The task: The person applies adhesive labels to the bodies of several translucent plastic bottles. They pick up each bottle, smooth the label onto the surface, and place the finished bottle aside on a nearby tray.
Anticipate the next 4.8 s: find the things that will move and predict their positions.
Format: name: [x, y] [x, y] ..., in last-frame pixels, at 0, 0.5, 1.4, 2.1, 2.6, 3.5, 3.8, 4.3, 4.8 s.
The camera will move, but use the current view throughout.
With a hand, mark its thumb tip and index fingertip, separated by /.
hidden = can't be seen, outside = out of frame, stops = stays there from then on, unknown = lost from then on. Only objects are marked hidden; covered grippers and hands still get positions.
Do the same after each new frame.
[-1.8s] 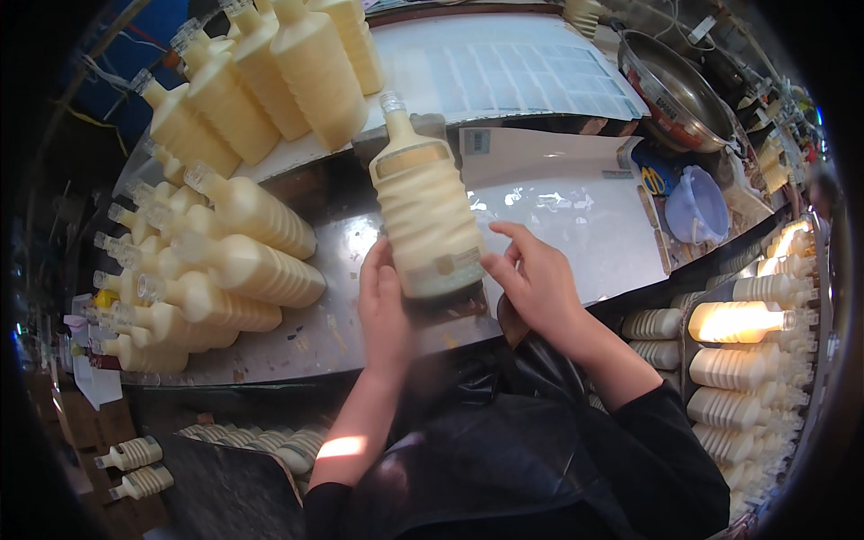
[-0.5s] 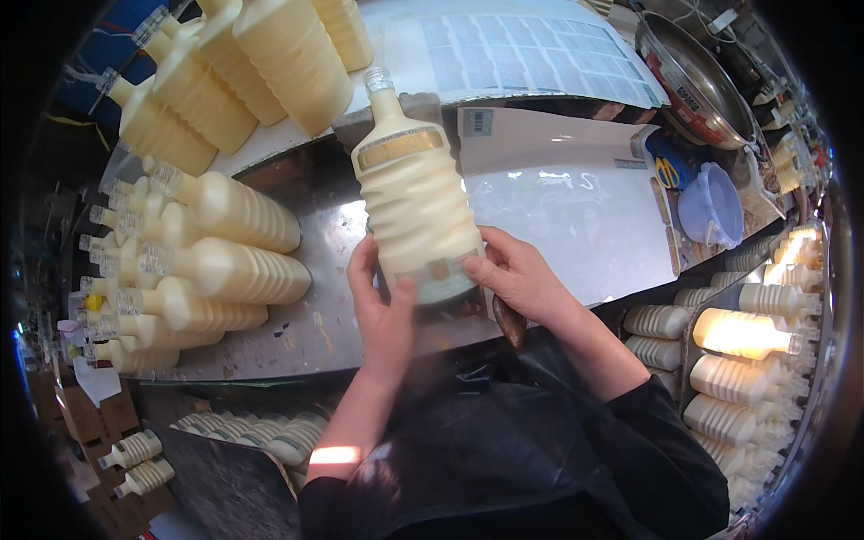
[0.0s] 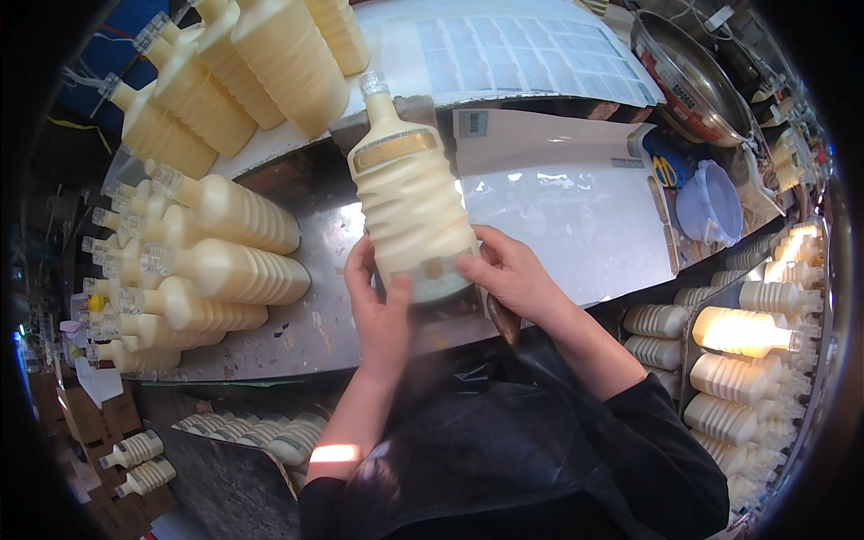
brown flat scraper: [504, 319] [502, 318] [505, 317] [500, 352] [517, 313] [519, 307] [518, 305] [530, 305] [510, 318]
left hand: [406, 273]/[368, 237] [396, 271]/[367, 236] [398, 275]/[364, 236] [407, 291]/[377, 257] [423, 288]/[372, 253] [426, 279]/[388, 250] [429, 281]/[388, 249] [444, 291]/[387, 250] [422, 294]/[372, 252]
right hand: [457, 262]/[456, 239] [458, 259]/[455, 239] [464, 258]/[452, 232] [481, 286]/[454, 244] [489, 266]/[456, 250] [477, 247]/[464, 237] [482, 241]/[465, 234] [495, 251]/[469, 231] [479, 253]/[453, 229]

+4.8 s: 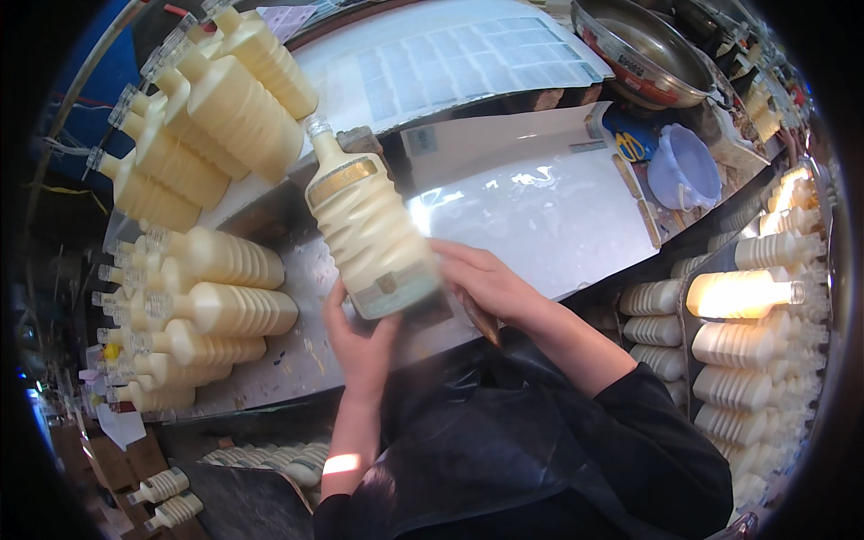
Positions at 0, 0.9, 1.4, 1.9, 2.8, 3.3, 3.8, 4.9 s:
brown flat scraper: [482, 320] [475, 321] [472, 252] [463, 262] [448, 279] [450, 284] [420, 286] [398, 300]
left hand: [398, 309]/[348, 277] [359, 292]/[351, 272] [365, 292]/[352, 271] [350, 292]/[354, 268] [398, 303]/[347, 272] [415, 297]/[353, 269] [424, 293]/[361, 268] [365, 294]/[348, 270]
right hand: [441, 263]/[417, 244] [427, 268]/[415, 249] [463, 224]/[450, 228] [412, 343]/[386, 330] [455, 267]/[459, 237] [450, 279]/[452, 250] [426, 293]/[421, 264] [427, 292]/[427, 264]

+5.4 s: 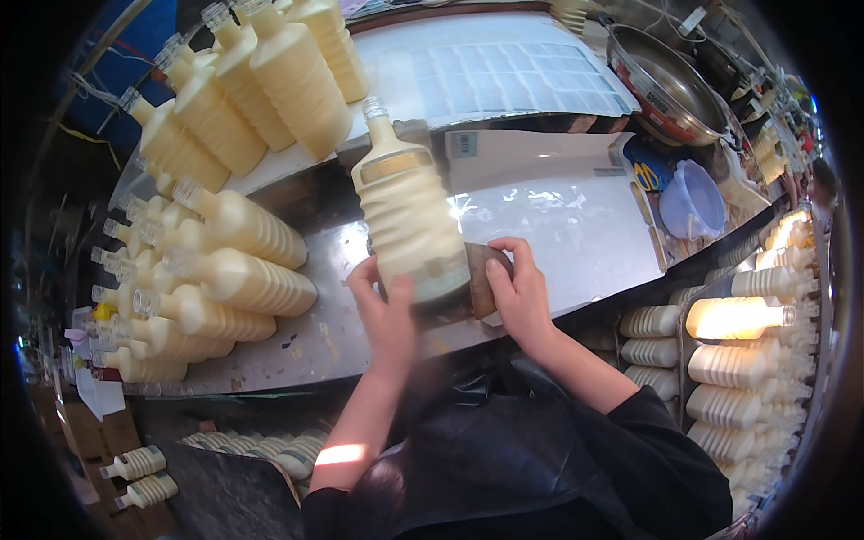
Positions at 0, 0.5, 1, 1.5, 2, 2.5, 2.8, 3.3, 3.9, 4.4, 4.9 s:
cream ribbed bottle with gold labels: [410, 219] [408, 216] [409, 228] [387, 239] [310, 383] [193, 539] [178, 529] [184, 514] [167, 522] hidden hidden
plain cream ribbed bottle: [300, 86] [300, 86] [300, 86] [300, 86] [300, 86] [300, 86] [300, 86] [300, 86] [299, 79] [252, 96] [397, 227]
brown flat scraper: [483, 277] [434, 286] [491, 276] [428, 314] [489, 217] [419, 159] [487, 120] [458, 160] [322, 56] [409, 116] [491, 188]
left hand: [392, 276]/[378, 258] [384, 274]/[367, 257] [374, 163]/[370, 161] [333, 166]/[342, 161] [266, 401]/[237, 384] outside [159, 538]/outside [154, 528]/[158, 539] [130, 498]/[127, 498] [277, 304]/[221, 278] [408, 232]/[355, 198]
right hand: [493, 263]/[497, 245] [445, 290]/[446, 265] [492, 269]/[492, 246] [458, 336]/[432, 327] [495, 206]/[482, 177] [430, 156]/[404, 130] [497, 114]/[475, 94] [458, 159]/[441, 130] [266, 30]/outside [216, 71]/[242, 1] [462, 128]/[462, 113]

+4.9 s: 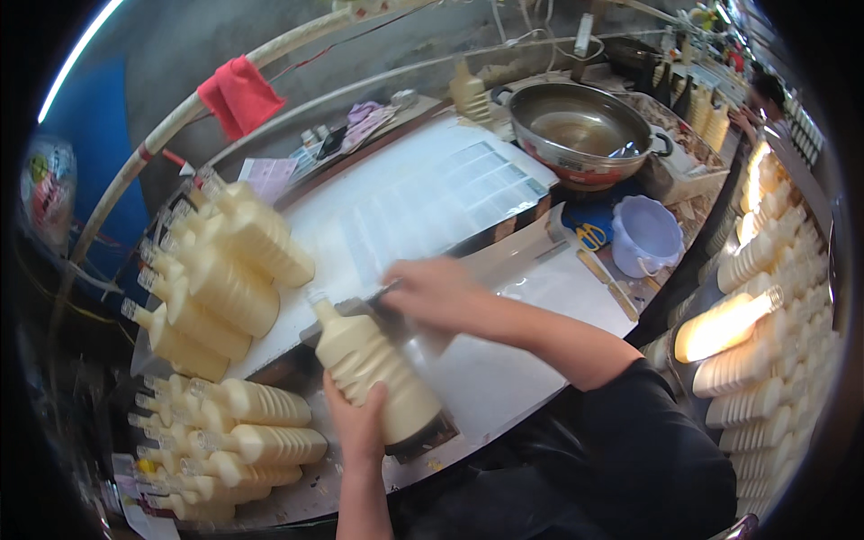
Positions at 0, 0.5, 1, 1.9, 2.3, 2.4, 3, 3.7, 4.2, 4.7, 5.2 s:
brown flat scraper: [432, 335] hidden hidden [460, 239] [496, 229] [490, 244] [618, 115] [646, 156] [511, 356] [499, 357] [486, 359]
thin white cover sheet: [439, 202] [439, 202] [425, 207] [377, 187] [447, 180] [457, 175] [559, 88] [671, 108] [680, 131] [686, 152] [686, 152]
green board: hidden hidden hidden hidden hidden hidden hidden hidden hidden [315, 516] [305, 533]
left hand: [379, 385]/[335, 362] [373, 395]/[336, 369] [382, 391]/[341, 367] [385, 396]/[345, 366] [385, 395]/[344, 366] [385, 392]/[345, 364] [380, 389]/[342, 364] [365, 390]/[336, 367] [387, 496]/[376, 484] [366, 489]/[354, 482] [367, 470]/[340, 472]
right hand: [391, 295]/[392, 276] [422, 271]/[418, 271] [434, 257]/[435, 258] [437, 198]/[442, 199] [471, 183]/[486, 176] [459, 201]/[477, 191] [608, 73]/[593, 60] [641, 109]/[636, 104] [475, 328]/[475, 334] [460, 363]/[458, 346] [412, 421]/[401, 399]

